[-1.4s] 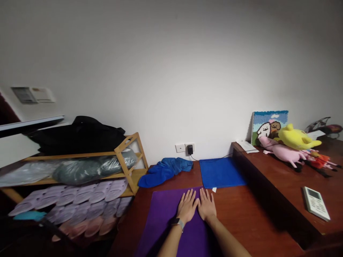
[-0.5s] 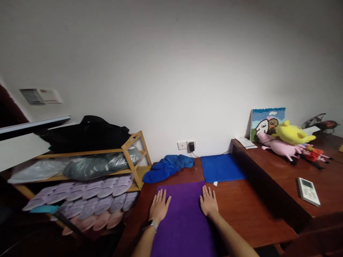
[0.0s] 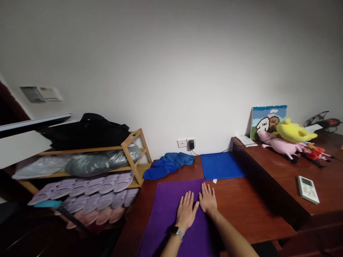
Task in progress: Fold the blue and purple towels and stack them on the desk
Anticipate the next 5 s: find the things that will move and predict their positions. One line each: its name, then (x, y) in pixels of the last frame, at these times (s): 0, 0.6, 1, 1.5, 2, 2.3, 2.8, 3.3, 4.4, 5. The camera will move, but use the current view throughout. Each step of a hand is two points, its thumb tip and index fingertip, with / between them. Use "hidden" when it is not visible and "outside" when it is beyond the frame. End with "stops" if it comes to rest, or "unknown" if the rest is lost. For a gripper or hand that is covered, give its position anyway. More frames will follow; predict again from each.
left hand: (197, 202)/(193, 193) (170, 205)/(164, 196) (169, 202)/(163, 193) (201, 205)/(198, 193) (167, 212)/(160, 201) (166, 212)/(160, 201) (169, 210)/(164, 199) (192, 222)/(190, 207) (187, 223)/(184, 206) (169, 225)/(162, 212)
right hand: (201, 193)/(202, 184) (201, 197)/(203, 187) (199, 198)/(201, 189) (199, 200)/(200, 190) (199, 198)/(201, 188) (200, 200)/(202, 190) (200, 212)/(202, 200) (201, 212)/(202, 200) (202, 225)/(203, 209) (202, 225)/(203, 210)

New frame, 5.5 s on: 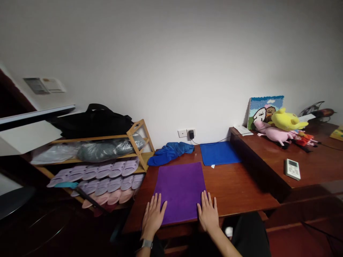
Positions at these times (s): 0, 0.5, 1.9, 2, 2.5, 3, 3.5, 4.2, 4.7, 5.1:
left hand: (165, 204)/(159, 194) (203, 203)/(202, 191) (179, 192)/(174, 182) (193, 189)/(190, 179) (173, 188)/(168, 181) (168, 190)/(164, 182) (168, 191)/(163, 182) (191, 181)/(189, 174) (166, 183)/(163, 176) (166, 183)/(163, 177)
right hand: (198, 204)/(201, 193) (199, 206)/(199, 194) (198, 188)/(200, 179) (198, 188)/(200, 179) (198, 188)/(200, 180) (197, 180)/(199, 173) (196, 179)/(199, 172) (196, 180)/(199, 172) (196, 180)/(199, 173) (194, 169)/(197, 163)

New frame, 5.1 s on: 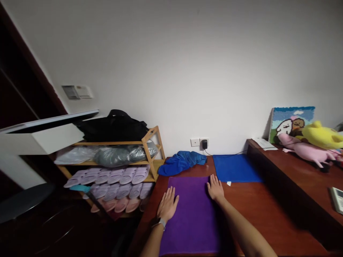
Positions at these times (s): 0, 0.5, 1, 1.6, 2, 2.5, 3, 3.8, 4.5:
left hand: (177, 196)/(174, 188) (177, 197)/(174, 188) (189, 190)/(186, 182) (191, 182)/(188, 176) (180, 181)/(178, 175) (180, 181)/(178, 176) (179, 181)/(178, 175) (191, 179)/(188, 172) (180, 183)/(175, 177)

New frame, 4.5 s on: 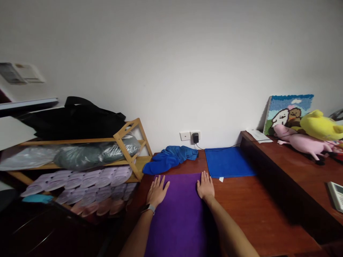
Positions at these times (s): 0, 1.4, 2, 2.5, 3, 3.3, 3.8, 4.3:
left hand: (168, 183)/(163, 176) (191, 189)/(190, 181) (196, 192)/(196, 182) (196, 192)/(195, 181) (202, 196)/(201, 186) (173, 200)/(168, 189) unknown
right hand: (199, 181)/(203, 172) (199, 180)/(203, 172) (202, 184)/(204, 174) (201, 192)/(203, 182) (201, 194)/(202, 183) (201, 193)/(204, 183) (201, 200)/(204, 189) (202, 204)/(205, 192)

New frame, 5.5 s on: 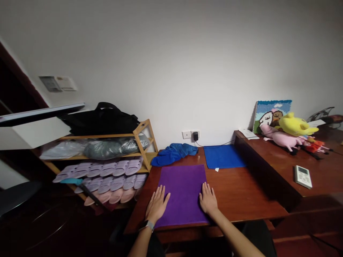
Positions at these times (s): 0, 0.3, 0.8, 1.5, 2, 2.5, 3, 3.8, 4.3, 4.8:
left hand: (169, 194)/(164, 186) (168, 194)/(164, 186) (205, 200)/(204, 188) (168, 203)/(163, 193) (167, 203)/(162, 193) (206, 208)/(206, 194) (166, 211)/(161, 199) (167, 211)/(161, 199) (167, 200)/(162, 191) (193, 192)/(190, 183)
right hand: (201, 193)/(203, 183) (200, 198)/(204, 188) (200, 201)/(201, 189) (201, 198)/(204, 188) (200, 206)/(203, 195) stops

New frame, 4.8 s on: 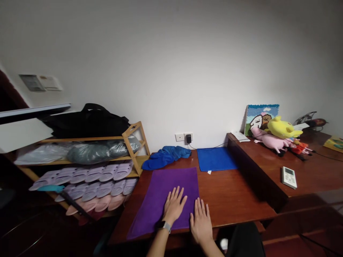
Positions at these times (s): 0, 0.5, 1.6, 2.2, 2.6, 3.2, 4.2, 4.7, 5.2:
left hand: (185, 197)/(182, 188) (167, 200)/(162, 190) (150, 203)/(144, 194) (193, 190)/(192, 183) (170, 191)/(167, 184) (161, 193)/(157, 185) (170, 189)/(167, 181) (179, 189)/(176, 181) (157, 192)/(153, 184)
right hand: (191, 213)/(194, 200) (192, 199)/(194, 188) (190, 194)/(193, 185) (190, 196)/(192, 186) (190, 194)/(193, 185) (191, 194)/(193, 185) (190, 187)/(193, 179) stops

